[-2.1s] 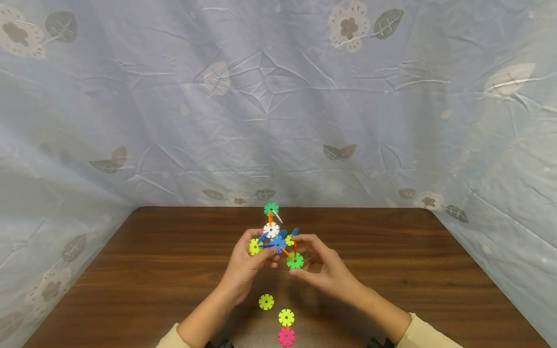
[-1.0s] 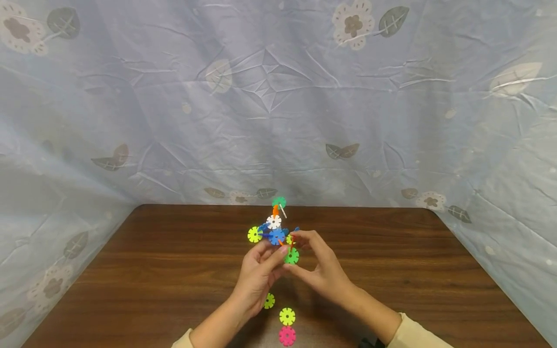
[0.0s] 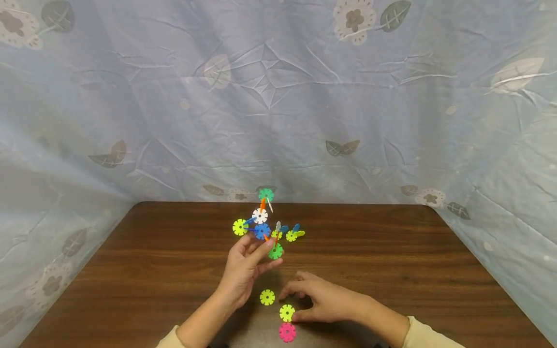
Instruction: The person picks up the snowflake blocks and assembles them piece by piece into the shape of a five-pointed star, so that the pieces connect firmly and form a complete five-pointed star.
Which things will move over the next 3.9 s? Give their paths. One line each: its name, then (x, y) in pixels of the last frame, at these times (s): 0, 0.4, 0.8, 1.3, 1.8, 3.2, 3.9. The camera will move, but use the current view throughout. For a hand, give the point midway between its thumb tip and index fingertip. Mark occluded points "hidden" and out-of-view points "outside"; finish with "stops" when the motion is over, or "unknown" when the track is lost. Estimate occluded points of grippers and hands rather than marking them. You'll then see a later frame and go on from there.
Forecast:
multicolored snowflake block star assembly: (262, 227) (264, 228) (268, 229) (270, 231) (272, 233) (267, 230) (259, 227)
yellow snowflake disc: (287, 312) (291, 312) (299, 272) (294, 237) (294, 240) (283, 238) (274, 232)
left hand: (272, 238) (273, 237) (277, 239) (280, 242) (281, 245) (274, 243) (265, 240)
right hand: (285, 310) (288, 310) (296, 268) (293, 236) (291, 240) (299, 232) (297, 238)

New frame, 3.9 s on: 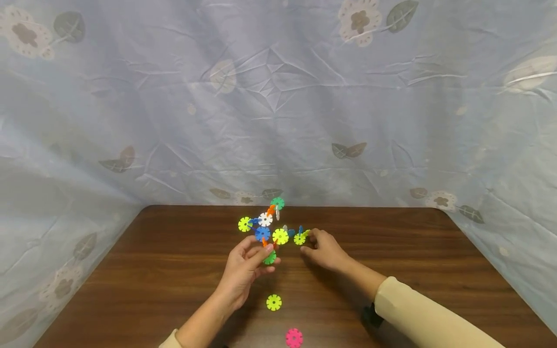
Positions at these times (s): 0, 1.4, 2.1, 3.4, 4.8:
multicolored snowflake block star assembly: (265, 231) (263, 231) (275, 233) (284, 237) (284, 239)
yellow snowflake disc: (280, 236) (280, 236) (291, 238) (299, 247) (293, 250)
blue and yellow three-disc unit: (302, 236) (313, 230) (323, 235) (320, 249) (313, 255)
left hand: (271, 244) (271, 244) (282, 243) (289, 250) (291, 249)
right hand: (304, 242) (309, 229) (320, 236) (312, 249) (308, 252)

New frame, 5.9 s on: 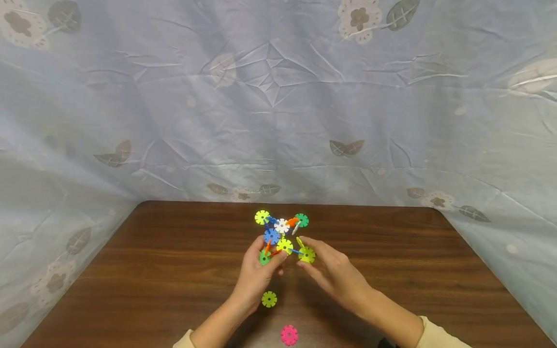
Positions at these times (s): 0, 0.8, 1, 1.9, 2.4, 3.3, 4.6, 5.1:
multicolored snowflake block star assembly: (278, 237) (275, 229) (274, 229) (270, 230) (267, 230) (264, 229) (274, 238) (275, 237)
yellow snowflake disc: (285, 246) (279, 241) (279, 241) (272, 240) (268, 241) (264, 239) (272, 247) (273, 248)
pink snowflake disc: (290, 334) (290, 334) (290, 334) (290, 334) (290, 334) (285, 328) (296, 245) (296, 245)
blue and yellow three-disc unit: (304, 250) (295, 250) (295, 251) (287, 253) (283, 254) (278, 254) (284, 265) (285, 265)
left hand: (284, 247) (278, 238) (276, 237) (275, 237) (273, 237) (268, 235) (277, 241) (279, 241)
right hand: (299, 252) (292, 249) (292, 251) (283, 251) (279, 252) (281, 326) (295, 243) (295, 243)

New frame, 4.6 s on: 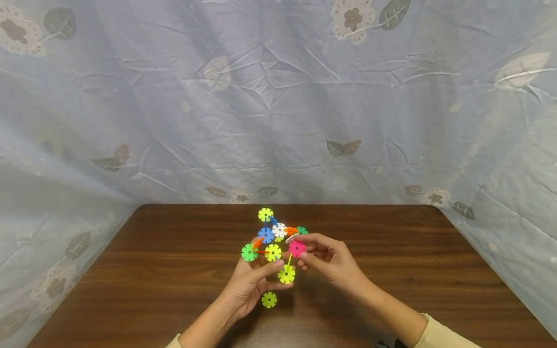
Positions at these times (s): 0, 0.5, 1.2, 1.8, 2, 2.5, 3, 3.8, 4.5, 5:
multicolored snowflake block star assembly: (274, 243) (275, 242) (275, 242) (277, 241) (277, 241) (276, 240) (272, 242) (246, 228) (244, 227) (250, 228)
yellow snowflake disc: (273, 252) (274, 253) (276, 253) (276, 251) (276, 250) (276, 250) (271, 252) (245, 237) (242, 236) (248, 238)
pink snowflake disc: (297, 248) (297, 249) (296, 246) (297, 249) (297, 249) (297, 248) (289, 248) (263, 232) (260, 231) (266, 234)
blue and yellow three-disc unit: (285, 270) (287, 270) (290, 269) (289, 268) (289, 269) (290, 268) (284, 270) (259, 253) (256, 252) (261, 255)
white, yellow and blue three-disc unit: (279, 235) (279, 235) (279, 235) (279, 235) (279, 235) (279, 235) (279, 235) (279, 235) (278, 228) (292, 231)
left hand: (278, 246) (279, 246) (283, 250) (284, 253) (283, 254) (282, 252) (275, 248) (252, 236) (248, 232) (254, 234)
right hand: (296, 247) (297, 247) (297, 244) (298, 246) (297, 248) (298, 247) (292, 245) (282, 234) (276, 226) (289, 230)

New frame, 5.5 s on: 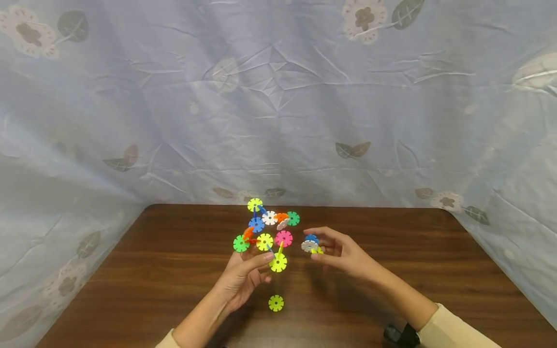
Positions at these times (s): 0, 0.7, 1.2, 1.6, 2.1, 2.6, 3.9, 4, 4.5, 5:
multicolored snowflake block star assembly: (266, 232) (270, 239) (272, 242) (274, 243) (274, 243) (277, 243) (280, 244) (279, 244) (279, 241) (280, 233)
pink snowflake disc: (284, 239) (284, 247) (287, 251) (287, 255) (286, 256) (287, 256) (288, 257) (286, 257) (286, 254) (285, 245)
blue and yellow three-disc unit: (278, 258) (276, 268) (276, 271) (274, 274) (274, 274) (274, 273) (274, 274) (274, 274) (273, 271) (265, 256)
left hand: (267, 242) (271, 239) (275, 242) (277, 244) (279, 246) (280, 249) (284, 251) (284, 251) (284, 248) (282, 240)
right hand: (306, 243) (305, 248) (303, 247) (301, 247) (301, 249) (302, 250) (300, 253) (299, 252) (296, 250) (297, 242)

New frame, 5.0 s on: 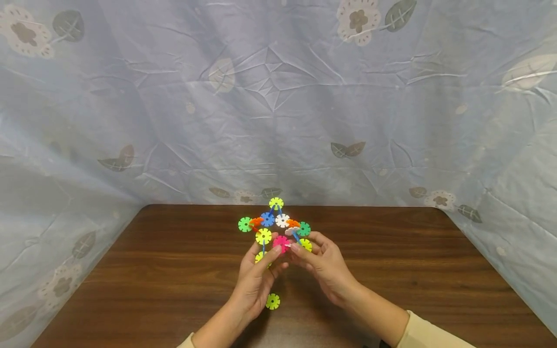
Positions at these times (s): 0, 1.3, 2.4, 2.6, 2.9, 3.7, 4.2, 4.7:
yellow snowflake disc: (264, 237) (260, 234) (253, 237) (250, 235) (247, 234) (249, 232) (251, 231) (256, 232)
pink snowflake disc: (281, 244) (276, 246) (268, 251) (265, 250) (261, 248) (262, 246) (263, 246) (267, 248)
yellow snowflake disc: (273, 302) (273, 302) (273, 302) (273, 302) (273, 302) (289, 298) (296, 302) (300, 249)
blue and yellow three-disc unit: (261, 255) (257, 254) (246, 256) (244, 255) (240, 254) (241, 251) (242, 250) (246, 250)
white, yellow and blue three-disc unit: (301, 244) (295, 253) (284, 261) (282, 259) (279, 259) (278, 257) (280, 257) (282, 261)
left hand: (278, 239) (282, 242) (272, 242) (270, 241) (267, 241) (267, 239) (269, 239) (273, 241)
right hand: (292, 241) (300, 240) (298, 242) (297, 244) (272, 287) (285, 297) (294, 300) (299, 251)

